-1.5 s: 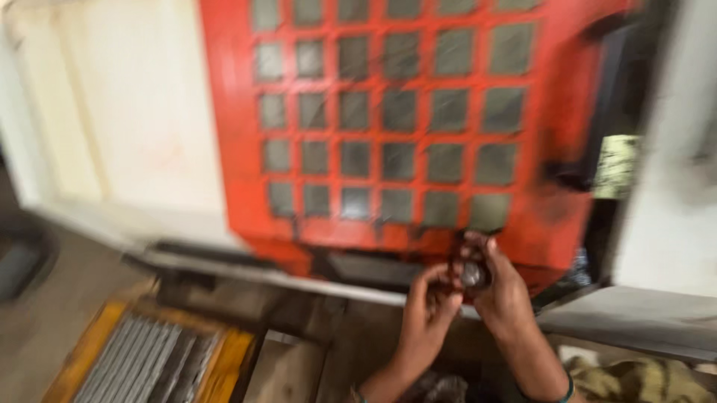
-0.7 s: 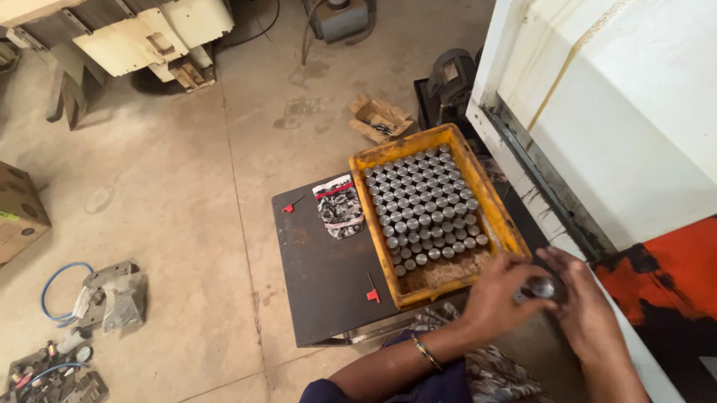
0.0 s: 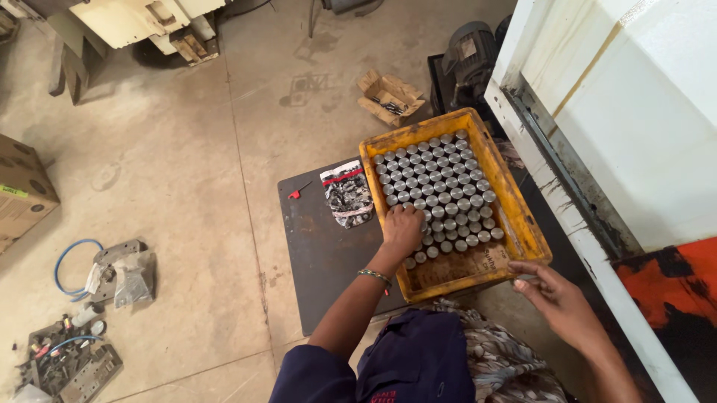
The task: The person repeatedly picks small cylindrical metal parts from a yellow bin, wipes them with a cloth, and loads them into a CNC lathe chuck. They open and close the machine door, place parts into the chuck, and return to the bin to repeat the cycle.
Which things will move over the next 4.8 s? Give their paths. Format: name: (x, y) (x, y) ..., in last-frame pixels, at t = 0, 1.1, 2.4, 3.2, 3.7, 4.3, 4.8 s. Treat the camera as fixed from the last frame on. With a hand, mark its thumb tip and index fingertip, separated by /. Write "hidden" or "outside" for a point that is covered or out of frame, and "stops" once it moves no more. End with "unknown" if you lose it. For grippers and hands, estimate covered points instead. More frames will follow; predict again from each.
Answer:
left hand: (418, 228)/(419, 219) (451, 241)/(450, 227) outside outside outside outside outside
right hand: (517, 284)/(513, 267) (483, 277)/(481, 263) outside outside outside outside outside

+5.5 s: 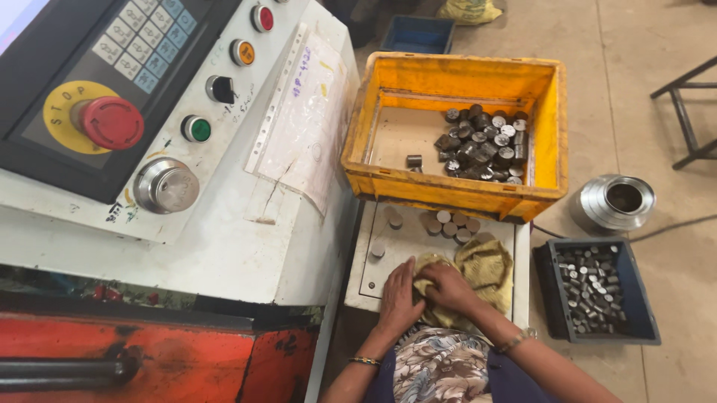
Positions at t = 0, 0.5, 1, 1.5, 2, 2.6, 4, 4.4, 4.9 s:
yellow wiping cloth: (468, 280) (484, 288) (481, 280) (481, 280) (481, 280) (481, 280) (481, 280) (493, 282) (490, 277)
small steel blank: (378, 251) (378, 251) (392, 234) (397, 216) (399, 214) (392, 219) stops
small steel blank: (394, 219) (394, 219) (394, 219) (403, 210) (402, 202) (395, 206) stops
bunch of small steel blanks: (453, 225) (457, 220) (448, 220) (420, 215) (422, 208) (437, 218) (432, 215) (418, 217) (418, 217)
left hand: (423, 301)/(411, 258) (443, 294)/(443, 278) (399, 240)/(388, 221) (405, 221)/(398, 203) (402, 223)/(393, 207) (437, 248)/(429, 233) (436, 245)/(425, 234) (456, 269)/(450, 269) (453, 285)/(447, 266)
right hand: (428, 288)/(417, 276) (478, 236)/(476, 212) (453, 237)/(448, 206) (423, 227)/(419, 200) (430, 219)/(430, 200) (458, 245)/(453, 206) (451, 233)/(448, 213) (463, 278)/(462, 271) (449, 137)/(446, 132)

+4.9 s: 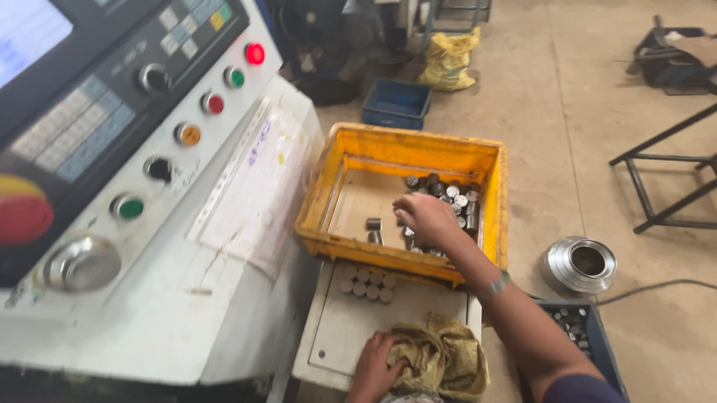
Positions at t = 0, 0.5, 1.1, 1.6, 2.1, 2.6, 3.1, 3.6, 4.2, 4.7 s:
yellow wiping cloth: (439, 358) (427, 334) (420, 330) (408, 333) stops
small steel blank: hidden hidden (370, 212) (379, 214) (373, 216) (367, 218) (370, 207) (366, 212) (368, 249) (397, 288)
left hand: (404, 365)/(399, 341) (390, 335)/(383, 325) (388, 320)/(383, 309) (308, 208)/(307, 200) (332, 200)/(329, 194) (330, 201)/(329, 196) (331, 200)/(330, 195) (330, 202)/(328, 198) (335, 205)/(331, 202) (339, 208)/(336, 205)
right hand: (399, 214)/(398, 208) (400, 212)/(401, 211) (375, 217)/(368, 206) (382, 220)/(383, 214) (365, 235)/(360, 231) (365, 225)/(358, 218) (375, 221)/(368, 218) (368, 219)/(368, 215) (371, 266)/(369, 248) (399, 301)/(397, 285)

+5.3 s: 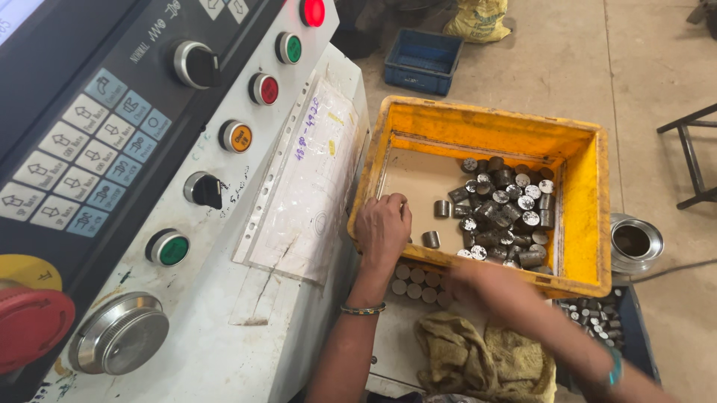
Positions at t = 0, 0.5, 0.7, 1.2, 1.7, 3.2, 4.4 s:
small steel blank: (441, 208) (421, 207) (403, 194) (428, 198) (472, 313) (478, 307) (478, 307)
small steel blank: hidden hidden hidden hidden (463, 197) (431, 174) (424, 207)
right hand: (464, 296)/(456, 291) (425, 212)/(430, 212) (408, 208)/(399, 200) (429, 209)/(429, 207) (471, 323)/(467, 299) (433, 188)/(430, 182) (426, 217)/(428, 209)

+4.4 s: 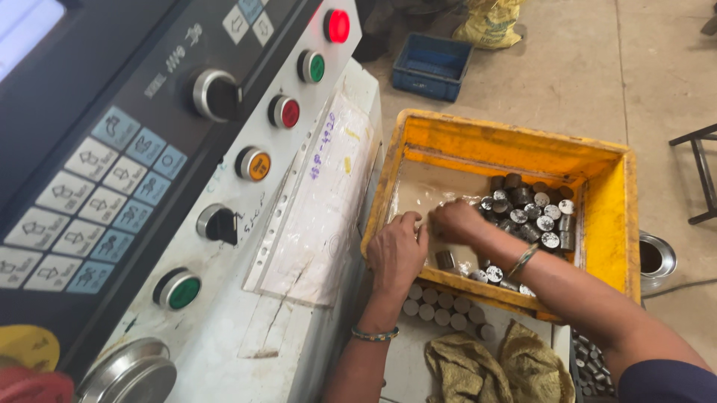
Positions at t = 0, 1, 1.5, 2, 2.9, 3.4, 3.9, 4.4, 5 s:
small steel blank: (436, 223) (512, 324) (491, 335) (483, 344) (483, 344) hidden hidden hidden hidden
small steel blank: hidden (479, 215) (479, 215) (473, 208) (449, 221) (430, 222) (450, 209) (429, 341) hidden
left hand: (423, 227)/(418, 219) (428, 231)/(420, 225) (426, 231)/(418, 223) (427, 229)/(420, 220) (425, 227)/(418, 226) (422, 315)/(422, 299) unknown
right hand: (437, 231)/(438, 222) (515, 336)/(509, 319) (493, 350)/(481, 317) (482, 202)/(480, 199) (461, 236)/(458, 217) (435, 227)/(430, 224) (450, 228)/(446, 206) (437, 355)/(428, 326) (413, 305)/(410, 293)

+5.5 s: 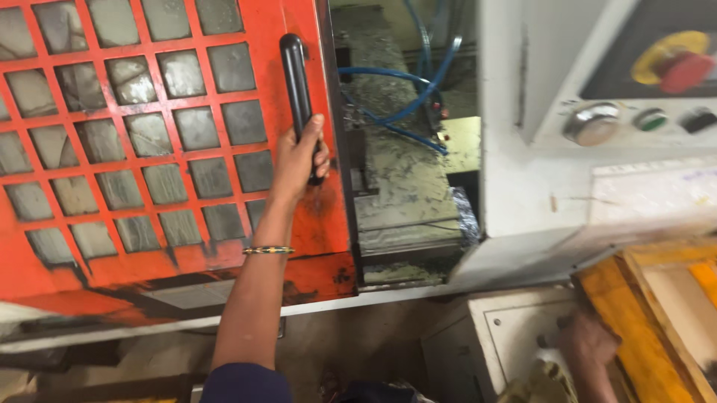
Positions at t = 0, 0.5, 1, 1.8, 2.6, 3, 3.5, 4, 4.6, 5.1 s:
red sliding lathe door with grid window: (162, 146) (50, 158) (9, 135) (38, 117) (43, 117) (38, 116) (34, 116) (47, 120) (49, 121) (59, 125)
small steel blank: hidden hidden (403, 252) (334, 93) (332, 83) (314, 80) (315, 75) stops
left hand: (317, 116)/(318, 139) (188, 118)/(192, 140) (168, 129)/(174, 145) (212, 150)/(213, 168) (198, 167)/(203, 181) (195, 166)/(200, 180) (197, 167)/(200, 180) (205, 164)/(208, 181) stops
right hand: (561, 328)/(574, 323) (532, 300)/(542, 293) (407, 261)/(405, 250) (338, 77)/(329, 88) (341, 71)/(331, 73) (318, 75)/(319, 71) (320, 66)/(321, 73) (321, 67)/(323, 66) (320, 65)/(323, 78) (320, 69)/(320, 72)

